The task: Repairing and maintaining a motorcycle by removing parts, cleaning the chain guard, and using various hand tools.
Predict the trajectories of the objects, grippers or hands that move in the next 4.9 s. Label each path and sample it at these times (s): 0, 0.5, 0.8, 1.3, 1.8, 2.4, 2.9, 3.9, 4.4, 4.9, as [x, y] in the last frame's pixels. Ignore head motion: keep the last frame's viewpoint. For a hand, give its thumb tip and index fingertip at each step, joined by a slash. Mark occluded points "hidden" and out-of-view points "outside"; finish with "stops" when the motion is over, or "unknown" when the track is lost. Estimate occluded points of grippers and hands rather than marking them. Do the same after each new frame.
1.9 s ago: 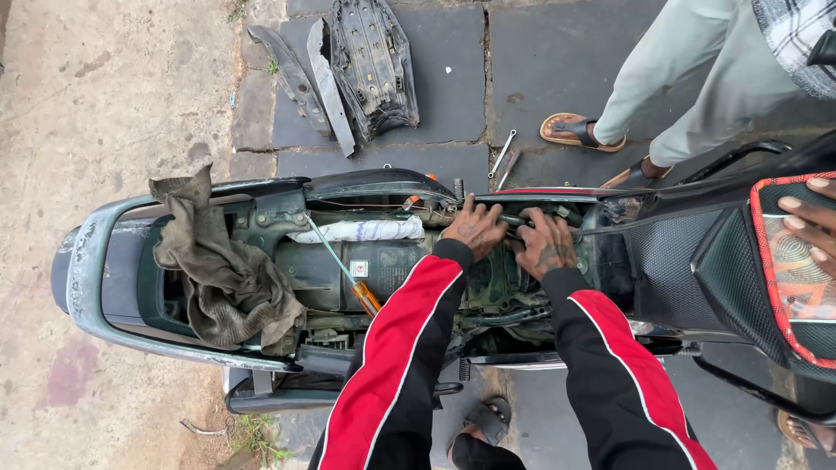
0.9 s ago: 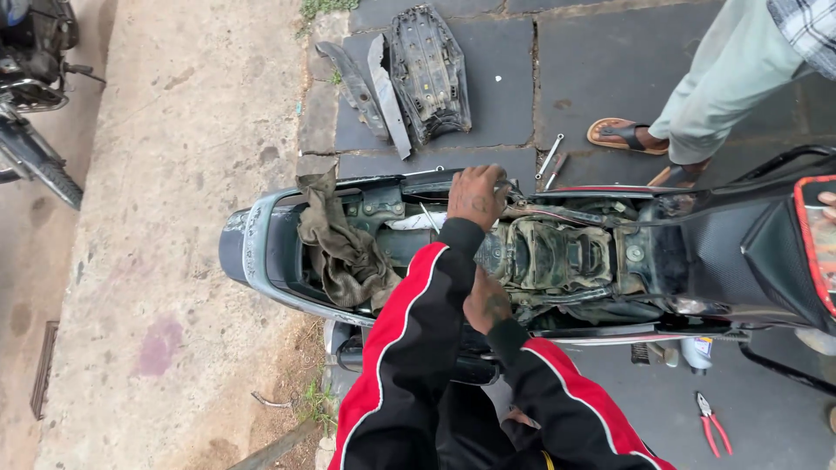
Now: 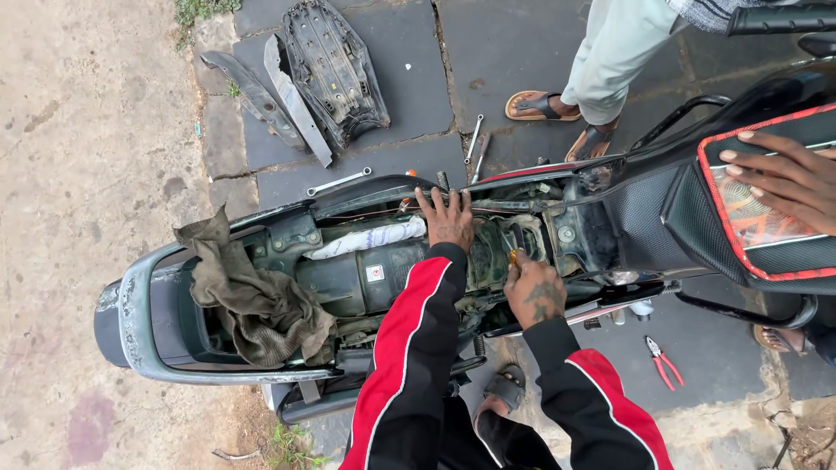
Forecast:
orange-handled screwdriver: [513, 256] [506, 260] [502, 223] [526, 235] [543, 271] [543, 289] [538, 264] [525, 278] [529, 292] [514, 258]
left hand: [476, 220]/[463, 190] [473, 221]/[460, 194] [476, 226]/[460, 207] [488, 228]/[465, 205] [485, 235]/[465, 218] [490, 242]/[473, 216] [487, 238]/[474, 220] [488, 246]/[467, 231] [491, 250]/[475, 234] [496, 239]/[474, 229]
right hand: [513, 269]/[518, 254] [503, 275]/[509, 261] [513, 224]/[521, 215] [517, 247]/[522, 235] [545, 288]/[546, 275] [539, 303]/[541, 283] [533, 277]/[533, 264] [528, 303]/[526, 280] [529, 311]/[530, 294] [511, 280]/[516, 276]

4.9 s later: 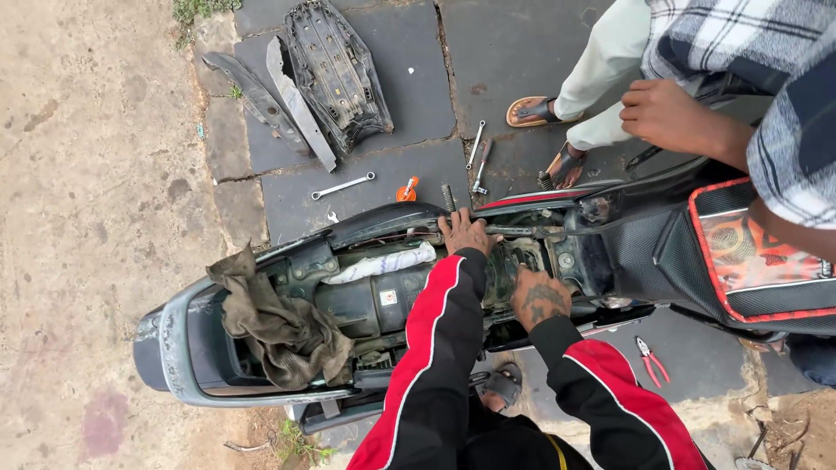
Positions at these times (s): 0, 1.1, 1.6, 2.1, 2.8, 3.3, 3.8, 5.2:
orange-handled screwdriver: [521, 266] [558, 267] [537, 281] [530, 281] [544, 268] hidden hidden [626, 295]
dirty olive-brown rag: [277, 329] [277, 329] [277, 329] [277, 329] [277, 329] [277, 329] [277, 329] [484, 417]
left hand: [503, 239]/[482, 228] [508, 315]/[499, 283] [510, 312]/[510, 293] [517, 310]/[516, 301] [509, 301]/[507, 290] [514, 296]/[510, 276] [514, 300]/[512, 283] [482, 367]/[457, 346]
right hand: [517, 282]/[523, 278] [567, 275]/[568, 268] [547, 291]/[546, 279] [554, 304]/[551, 289] [553, 270]/[554, 261] [546, 262]/[546, 255] [556, 271]/[554, 262] [644, 330]/[620, 304]

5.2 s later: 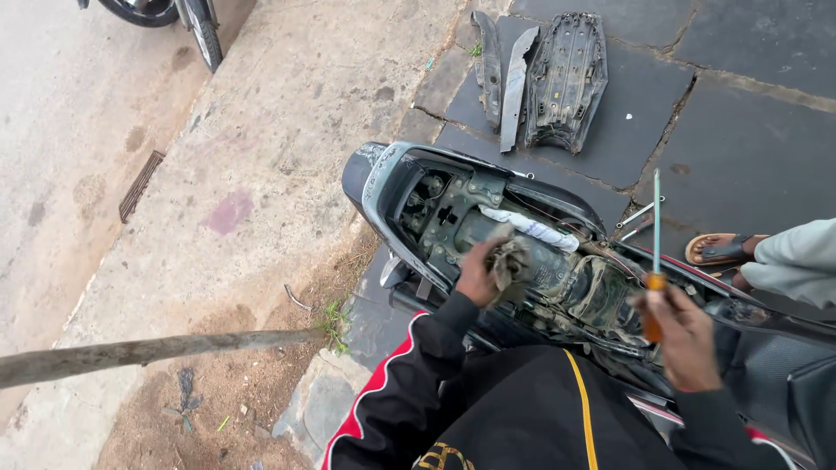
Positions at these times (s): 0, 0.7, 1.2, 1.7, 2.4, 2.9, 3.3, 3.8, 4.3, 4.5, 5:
orange-handled screwdriver: [656, 272] [467, 257] [333, 115] [373, 102] [359, 109] hidden hidden hidden hidden hidden hidden
dirty olive-brown rag: [507, 261] [486, 295] [513, 131] [423, 168] [435, 203] [445, 175] [409, 213] [468, 193] [526, 224] [439, 230] [567, 264]
left hand: [510, 266]/[506, 240] [487, 281]/[490, 265] [366, 134]/[341, 133] [375, 132]/[357, 132] [364, 145]/[346, 141] [359, 150]/[344, 141] [350, 153]/[336, 143] [344, 150]/[330, 140] [338, 152]/[323, 141] [340, 150]/[323, 136] [335, 155]/[322, 148]
right hand: [651, 299]/[645, 280] [508, 308]/[510, 290] [521, 154]/[545, 150] [422, 210]/[423, 193] [446, 250]/[438, 235] [430, 225]/[432, 195] [409, 227]/[413, 204] [476, 212]/[491, 183] [485, 232]/[488, 212] [448, 261]/[441, 239] [565, 293]/[582, 282]

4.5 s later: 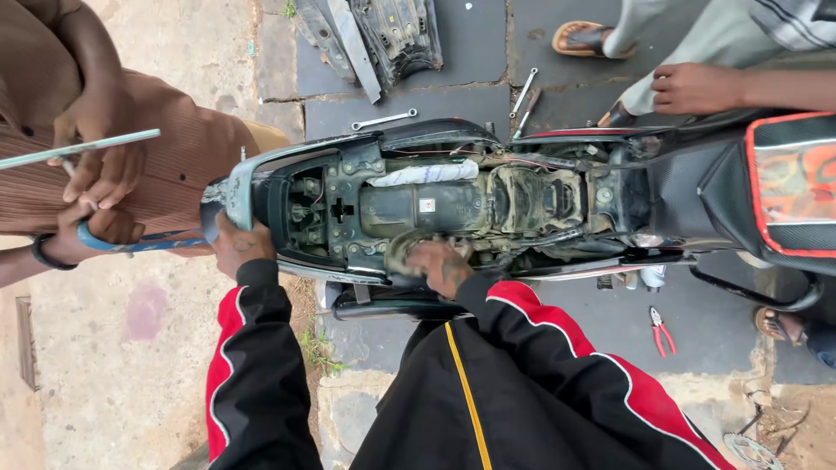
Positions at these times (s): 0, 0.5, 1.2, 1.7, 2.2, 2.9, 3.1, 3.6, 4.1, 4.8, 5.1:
orange-handled screwdriver: hidden hidden hidden hidden hidden [416, 281] [465, 251] [480, 225] [478, 227] [477, 233] [464, 227]
dirty olive-brown rag: [408, 253] [554, 217] [639, 359] [550, 300] [564, 364] [558, 314] [506, 305] [488, 282] [486, 266] [496, 260] [487, 271]
left hand: [250, 219]/[221, 214] [249, 226]/[229, 226] [257, 237]/[231, 230] [270, 250]/[230, 254] [305, 265]/[275, 263] [412, 286]/[399, 295] [467, 257]/[449, 254] [481, 242]/[466, 240] [478, 241]/[466, 239] [476, 252]/[462, 242] [460, 243]/[449, 235]
right hand: [432, 271]/[413, 252] [563, 240]/[574, 221] [619, 325]/[615, 328] [560, 283]/[560, 270] [574, 334]/[585, 343] [551, 296]/[557, 279] [509, 274]/[519, 274] [506, 248]/[497, 252] [497, 226]/[485, 229] [529, 223]/[508, 225] [517, 220]/[497, 224]

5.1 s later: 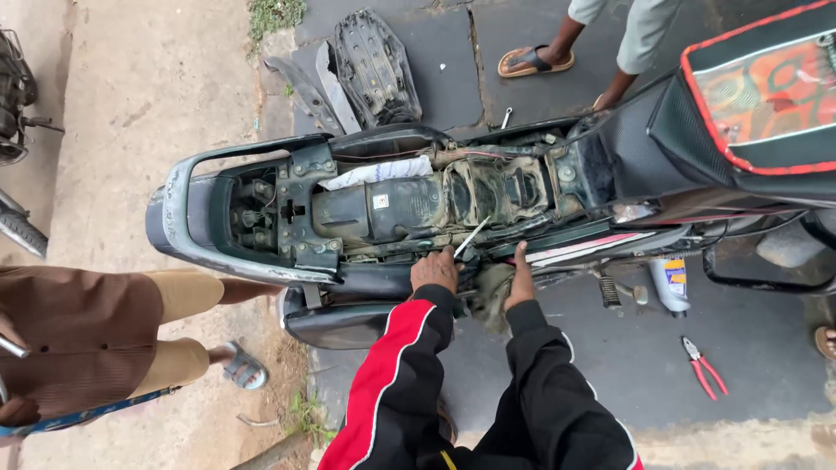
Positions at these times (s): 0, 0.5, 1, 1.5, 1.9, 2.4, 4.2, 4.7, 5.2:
orange-handled screwdriver: [466, 242] [479, 241] [454, 263] [339, 365] [326, 408] [339, 326] [339, 455] [302, 407] [266, 360]
dirty olive-brown rag: [492, 294] [497, 285] [502, 315] [509, 297] [516, 333] [341, 373] hidden hidden hidden
T-handle socket wrench: [10, 349] [10, 349] [10, 349] [10, 349] [10, 349] [10, 349] [299, 154] [489, 118] [593, 169]
left hand: [460, 258]/[450, 248] [467, 261]/[463, 255] [445, 279]/[442, 260] [346, 380]/[341, 377] [343, 407]/[339, 403] [330, 365]/[329, 328] [317, 163]/[314, 165] [487, 122]/[490, 118] [586, 160]/[598, 161]
right hand: [527, 241]/[511, 245] [488, 244]/[482, 254] [529, 273]/[513, 277] [523, 250]/[525, 267] [538, 285]/[544, 295] [361, 318]/[356, 313] [398, 439]/[381, 438] unknown

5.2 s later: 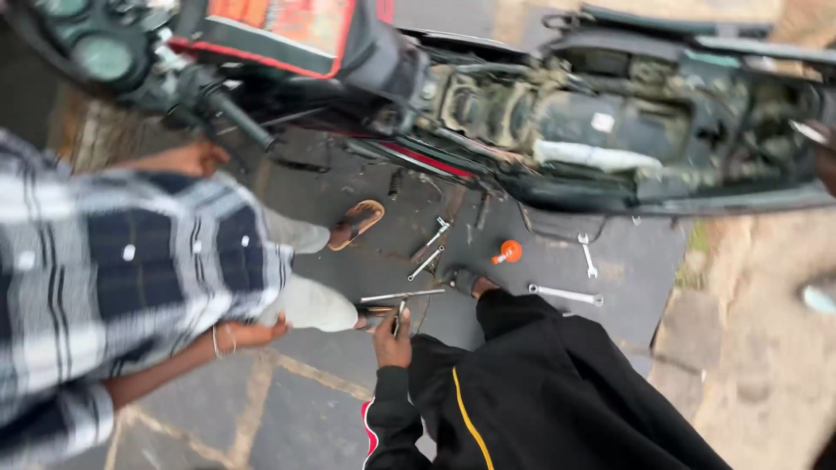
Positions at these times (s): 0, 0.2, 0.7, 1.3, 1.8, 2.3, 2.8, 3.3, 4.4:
orange-handled screwdriver: [813, 132] [668, 272] hidden hidden [461, 292] [473, 307] stops
dirty olive-brown rag: hidden [769, 249] [513, 369] [409, 418] [458, 306] [444, 309] stops
T-handle socket wrench: [401, 304] [365, 293] [329, 303] [403, 309] [453, 252] [435, 274] stops
black motorcycle seat: [545, 468] [545, 468] [545, 468] [545, 468] [545, 468] [477, 363] [466, 409] [455, 393] [455, 393]
light grey chain guard half: [542, 359] [542, 359] [542, 359] [542, 359] [542, 359] [542, 359] [542, 359] [513, 380] [497, 330]
left hand: [410, 314]/[404, 312] [370, 303]/[369, 300] [329, 310]/[332, 309] [395, 312]/[394, 314] [455, 263]/[451, 251] [468, 320]/[469, 299] [455, 356]/[469, 347] [448, 322]/[461, 312] [455, 328]/[470, 310]
right hand: [784, 154]/[773, 152] [700, 240]/[695, 252] outside [431, 400]/[429, 401] [477, 296]/[473, 295] [485, 324]/[495, 326] [465, 392]/[475, 396] [528, 377]/[537, 380] [535, 327]/[541, 328]

